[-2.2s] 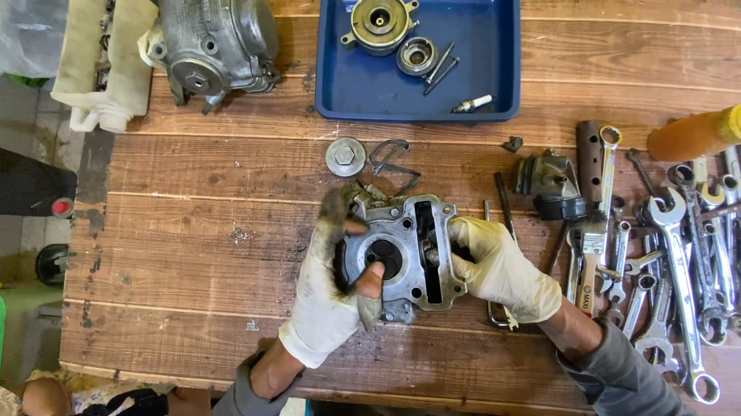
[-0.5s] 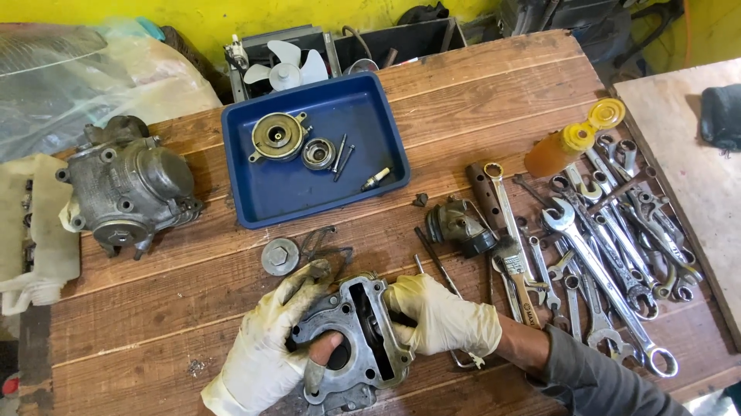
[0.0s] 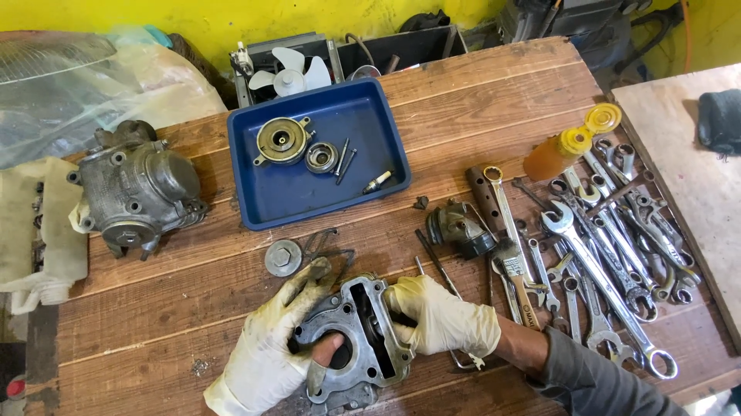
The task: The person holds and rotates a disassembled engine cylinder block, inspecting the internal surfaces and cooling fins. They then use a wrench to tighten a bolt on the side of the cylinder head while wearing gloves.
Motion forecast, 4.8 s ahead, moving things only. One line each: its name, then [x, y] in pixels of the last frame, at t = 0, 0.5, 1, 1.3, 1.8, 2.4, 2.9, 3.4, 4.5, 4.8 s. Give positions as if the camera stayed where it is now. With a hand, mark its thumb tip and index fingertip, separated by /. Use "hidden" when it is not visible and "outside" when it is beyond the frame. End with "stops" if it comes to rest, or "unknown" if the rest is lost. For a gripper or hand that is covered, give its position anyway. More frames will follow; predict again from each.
grey metal cylinder head: [350, 341] [350, 342] [352, 341] [352, 341] [352, 341] [352, 341] [350, 341] [368, 324] [374, 318] [374, 317]
left hand: [341, 336]/[333, 280] [343, 336]/[332, 286] [345, 336]/[328, 282] [344, 336]/[326, 283] [346, 338]/[327, 284] [347, 338]/[325, 285] [332, 321]/[322, 287] [345, 298]/[340, 265] [359, 314]/[349, 270] [358, 315]/[350, 269]
right hand: [383, 318]/[394, 320] [383, 318]/[394, 319] [383, 319]/[395, 320] [382, 319]/[393, 320] [382, 320]/[393, 321] [380, 320]/[388, 320] [378, 318]/[391, 317] [389, 307]/[401, 307] [405, 298]/[417, 304] [393, 302]/[401, 303]

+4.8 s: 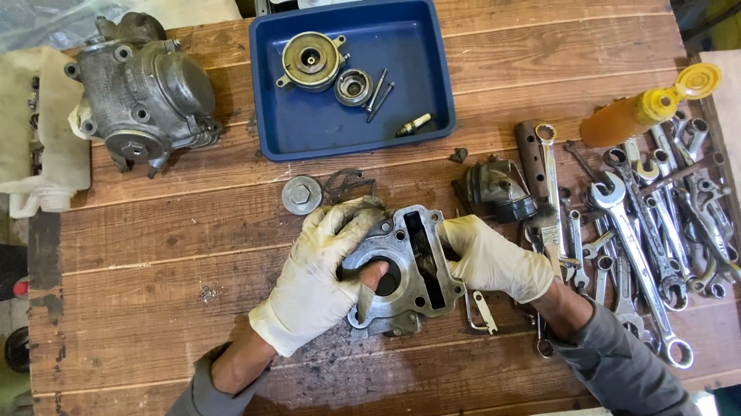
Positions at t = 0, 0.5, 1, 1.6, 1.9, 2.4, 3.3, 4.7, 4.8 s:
left hand: [386, 265]/[382, 215] [390, 281]/[381, 213] [391, 281]/[380, 212] [390, 345]/[383, 280] [386, 340]/[386, 281] [245, 329]/[297, 337] [389, 268]/[377, 209] [388, 274]/[386, 217] [387, 276]/[386, 217]
right hand: [421, 257]/[428, 259] [420, 257]/[432, 261] [418, 259]/[429, 262] [421, 256]/[428, 259] [424, 258]/[427, 259] [430, 259]/[447, 263] [417, 267]/[428, 268] [420, 269]/[423, 261] [421, 271]/[429, 267]

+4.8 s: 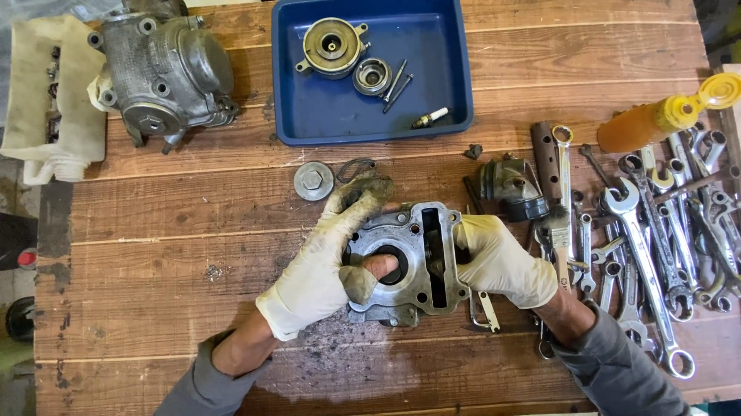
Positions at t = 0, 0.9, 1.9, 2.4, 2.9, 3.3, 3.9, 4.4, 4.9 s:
grey metal cylinder head: [403, 262] [405, 262] [403, 261] [393, 261] [398, 259] [397, 259] [394, 259] [385, 259] [364, 253]
left hand: [398, 262]/[399, 205] [399, 258]/[401, 203] [391, 252]/[398, 204] [379, 251]/[387, 199] [377, 251]/[385, 191] [378, 251]/[388, 194] [382, 248]/[390, 191] [383, 245]/[387, 193] [360, 226]/[368, 190]
right hand: [428, 263]/[437, 259] [425, 270]/[426, 246] [459, 249]/[453, 251] [458, 252]/[443, 251] [475, 221]/[466, 199] [449, 233]/[439, 192] [436, 230]/[432, 196] [429, 238]/[428, 206] [411, 245]/[410, 209]

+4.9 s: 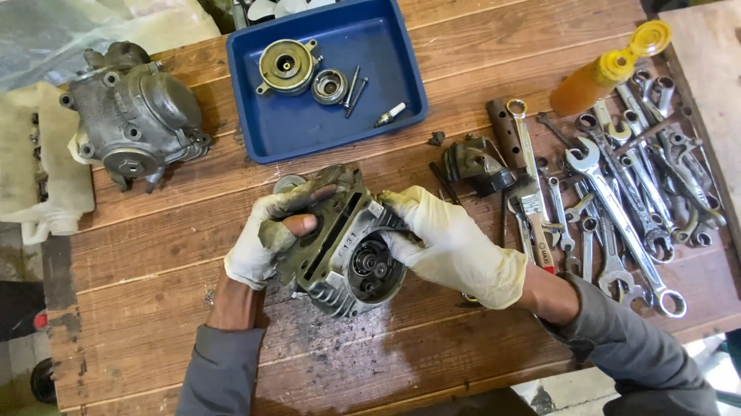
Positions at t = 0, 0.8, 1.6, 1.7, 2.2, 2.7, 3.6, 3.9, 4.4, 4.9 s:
grey metal cylinder head: [344, 248] [364, 267] [371, 279] [373, 277] [376, 273] [377, 269] [396, 240] [390, 233] stops
left hand: [334, 223]/[338, 190] [360, 258]/[354, 209] [356, 261]/[326, 192] [356, 262]/[333, 194] [358, 255]/[337, 195] [356, 250]/[346, 202] [368, 214]/[363, 218] [350, 204]/[352, 208] [345, 201]/[348, 196] [345, 260]/[297, 202]
right hand: [386, 233]/[379, 200] [416, 257]/[413, 229] [453, 305]/[457, 257] [446, 363]/[428, 334] [501, 377]/[438, 340] [427, 366]/[432, 263] [417, 257]/[427, 200] [418, 243]/[421, 194] [405, 234]/[408, 183] [406, 233]/[410, 183]

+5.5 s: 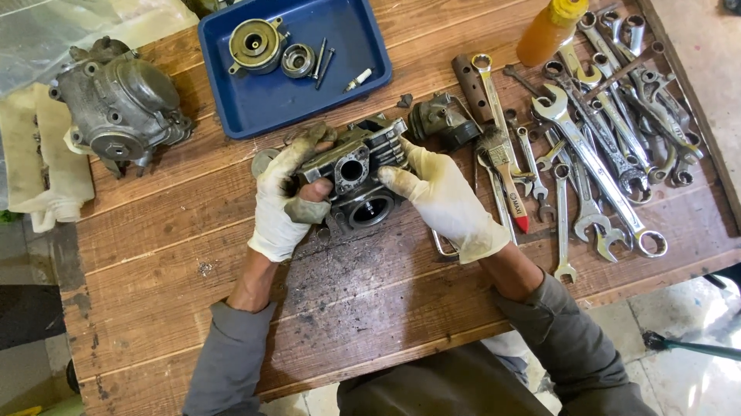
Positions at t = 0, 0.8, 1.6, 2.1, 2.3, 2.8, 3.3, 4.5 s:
grey metal cylinder head: [357, 177] [350, 159] [353, 183] [349, 188] [349, 188] [373, 230] [359, 228] [368, 228]
left hand: [340, 186]/[327, 140] [330, 141]/[329, 122] [283, 168]/[279, 138] [295, 167]/[294, 142] [284, 173]/[283, 154] [300, 237]/[306, 211] [286, 195]/[294, 182] [313, 209]/[265, 152]
right hand: [362, 174]/[372, 135] [363, 147]/[387, 130] [395, 165]/[387, 163] [370, 177]/[362, 171] [368, 193]/[368, 172] [427, 253]/[424, 226] [403, 255]/[424, 188] [397, 224]/[401, 196]

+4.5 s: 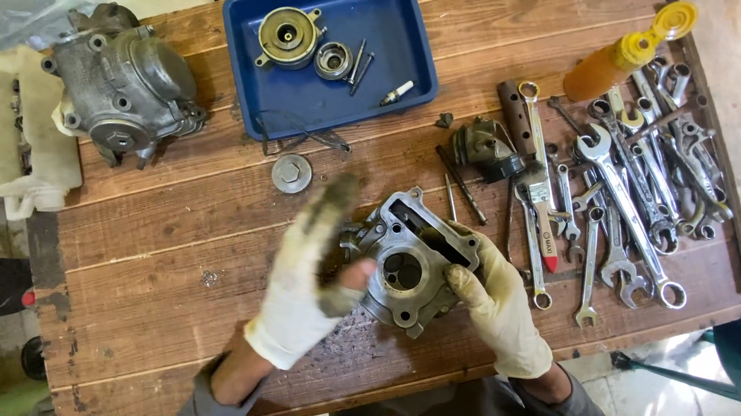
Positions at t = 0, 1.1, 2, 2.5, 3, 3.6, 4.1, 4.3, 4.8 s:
grey metal cylinder head: [411, 263] [374, 242] [382, 280] [387, 251] [398, 252] [395, 254] [393, 251] [393, 256] [397, 252]
round metal valve cap: [333, 60] [333, 60] [333, 60] [333, 60] [333, 60] [335, 62] [338, 32] [377, 19] [458, 173]
left hand: [373, 252]/[340, 193] [364, 300]/[324, 188] [377, 311]/[331, 237] [419, 300]/[327, 219] [412, 302]/[360, 213] [406, 304]/[369, 220] [402, 302]/[365, 219] [403, 304]/[364, 219] [407, 302]/[358, 212]
right hand: [452, 268]/[444, 229] [411, 234]/[375, 184] [383, 295]/[408, 199] [397, 245]/[409, 180] [443, 205]/[428, 158] [341, 72]/[346, 41] [331, 48]/[319, 11] outside [499, 166]/[458, 166]

